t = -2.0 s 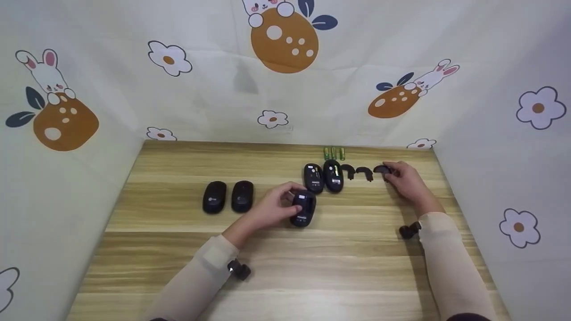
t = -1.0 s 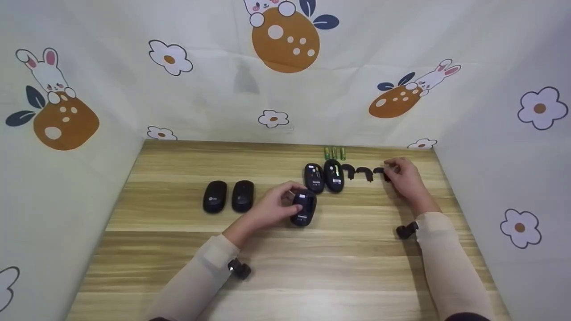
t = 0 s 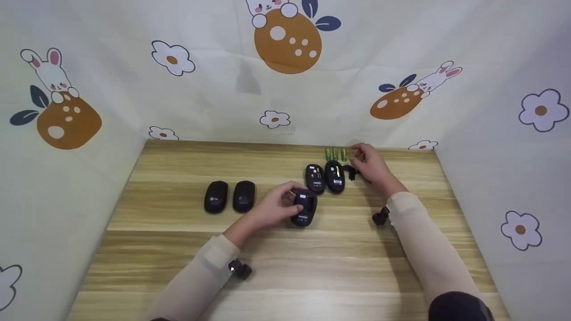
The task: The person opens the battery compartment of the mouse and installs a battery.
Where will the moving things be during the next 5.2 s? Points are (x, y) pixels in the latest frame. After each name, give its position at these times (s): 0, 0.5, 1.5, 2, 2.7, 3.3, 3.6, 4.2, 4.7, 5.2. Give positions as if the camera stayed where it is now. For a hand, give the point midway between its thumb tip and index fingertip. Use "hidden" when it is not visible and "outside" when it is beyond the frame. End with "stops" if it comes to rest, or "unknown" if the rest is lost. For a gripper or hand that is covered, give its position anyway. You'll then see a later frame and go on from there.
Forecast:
green AA battery: (344, 154) (344, 154) (347, 152) (352, 150) (352, 153) (342, 165) (338, 170) (325, 183) (318, 191) (314, 197)
right hand: (348, 156) (341, 155) (342, 156) (347, 153) (347, 156) (341, 166) (337, 169) (325, 181) (316, 189) (311, 196)

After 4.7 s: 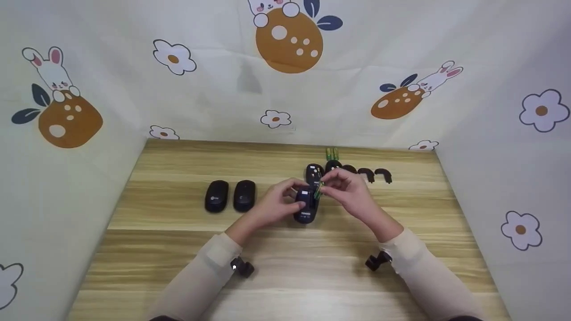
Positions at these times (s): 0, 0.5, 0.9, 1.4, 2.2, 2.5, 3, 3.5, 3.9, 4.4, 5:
black wireless mouse: (306, 204) (307, 204) (307, 204) (308, 201) (303, 196) (299, 191) (293, 181) stops
green AA battery: (319, 191) (315, 197) (314, 198) (314, 196) (307, 191) (304, 186) (298, 175) stops
left hand: (303, 198) (304, 198) (305, 198) (305, 196) (298, 187) (296, 191) (288, 184) stops
right hand: (317, 189) (312, 195) (310, 197) (310, 191) (301, 200) (298, 195) (292, 184) stops

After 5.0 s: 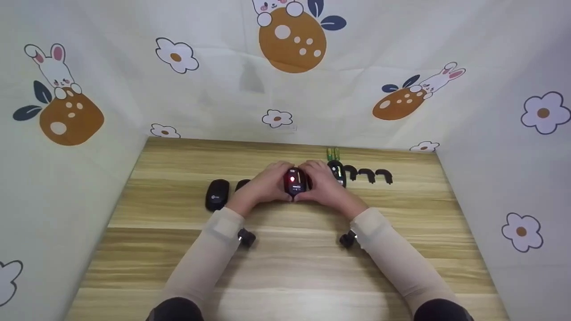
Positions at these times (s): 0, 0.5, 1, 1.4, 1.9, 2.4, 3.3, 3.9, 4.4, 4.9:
black wireless mouse: (243, 185) (243, 185) (243, 185) (243, 185) (247, 194) (248, 195) (263, 190) (280, 192) (293, 192) (305, 191)
left hand: (289, 185) (278, 178) (252, 182) (240, 190) (241, 200) (241, 201) (252, 196) (269, 195) (284, 194) (296, 194)
right hand: (292, 186) (285, 184) (265, 192) (252, 195) (244, 196) (244, 200) (257, 196) (275, 196) (289, 196) (300, 195)

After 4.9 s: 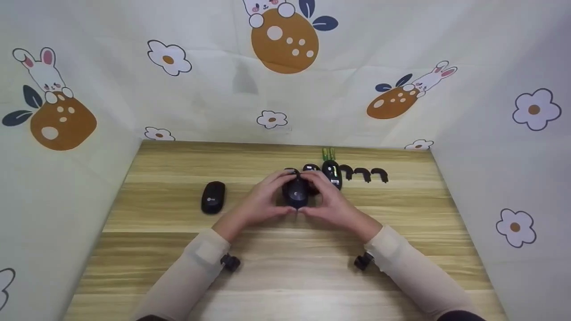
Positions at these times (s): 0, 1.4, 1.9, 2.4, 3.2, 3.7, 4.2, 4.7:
black wireless mouse: (297, 192) (306, 187) (309, 186) (310, 187) (307, 193) stops
left hand: (292, 195) (301, 191) (303, 191) stops
right hand: (296, 195) (306, 190) stops

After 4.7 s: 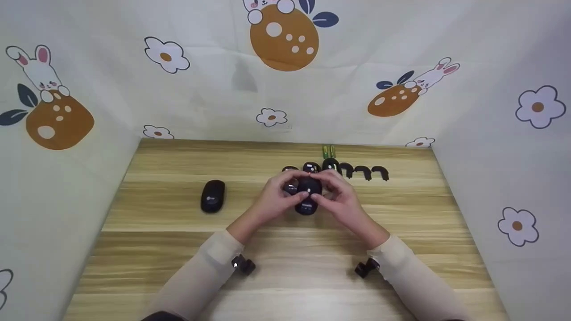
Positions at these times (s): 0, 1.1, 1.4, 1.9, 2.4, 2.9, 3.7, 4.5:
black battery cover: (310, 185) (311, 182) (315, 179) (320, 176) (333, 172) (344, 171) (373, 167) (397, 167)
right hand: (307, 189) (309, 186) (313, 182) (319, 178) (331, 175) (342, 175) (372, 170) (395, 170)

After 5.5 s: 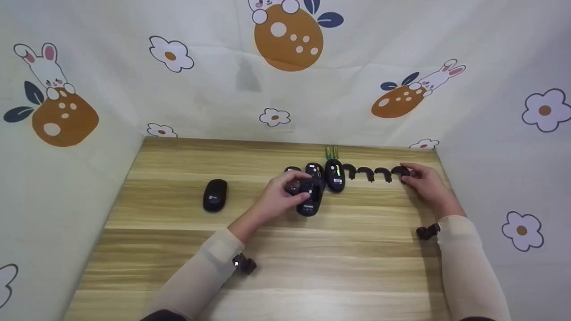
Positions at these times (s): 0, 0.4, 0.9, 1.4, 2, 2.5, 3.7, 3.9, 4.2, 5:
right hand: (398, 173) (399, 173) (398, 174) (398, 170) (364, 156) (340, 151) (331, 153) (332, 153) stops

